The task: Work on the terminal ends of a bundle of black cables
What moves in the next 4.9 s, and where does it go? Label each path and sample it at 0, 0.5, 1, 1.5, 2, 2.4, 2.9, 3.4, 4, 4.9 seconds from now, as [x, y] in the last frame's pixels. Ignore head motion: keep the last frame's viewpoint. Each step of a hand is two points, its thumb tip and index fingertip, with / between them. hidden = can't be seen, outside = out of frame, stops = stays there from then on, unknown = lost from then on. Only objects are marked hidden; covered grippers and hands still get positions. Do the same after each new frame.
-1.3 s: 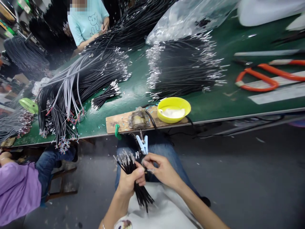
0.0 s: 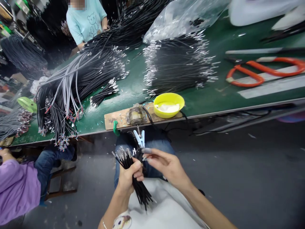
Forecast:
bundle of black cables: [132, 170] [126, 167] [123, 157] [125, 158] [128, 166] [131, 169] [130, 170] [134, 173] [133, 171] [133, 171]
left hand: [141, 162]/[137, 165] [141, 163]/[137, 163] [139, 153]/[136, 154] [142, 156]/[138, 156] [138, 157]/[134, 157] [140, 161]/[136, 161] [140, 162]/[136, 160] [140, 168]/[144, 173] [143, 166]/[144, 173] [141, 165]/[144, 171]
right hand: [145, 157]/[144, 156] [145, 136]/[140, 144] [139, 128]/[133, 137] [145, 128]/[136, 141] [140, 146]/[141, 152] [138, 149]/[140, 153] [136, 154]/[136, 156] [137, 153]/[137, 155] [136, 153]/[136, 156] [140, 149]/[140, 155]

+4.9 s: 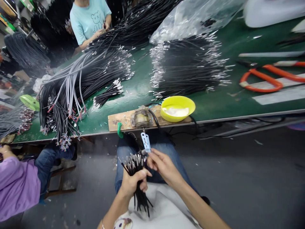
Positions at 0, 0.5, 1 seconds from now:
left hand: [146, 170]/[149, 176] [150, 165]/[144, 177] [154, 165]/[144, 173]
right hand: [145, 152]/[144, 158] [145, 160]/[147, 167] [142, 158]/[142, 165]

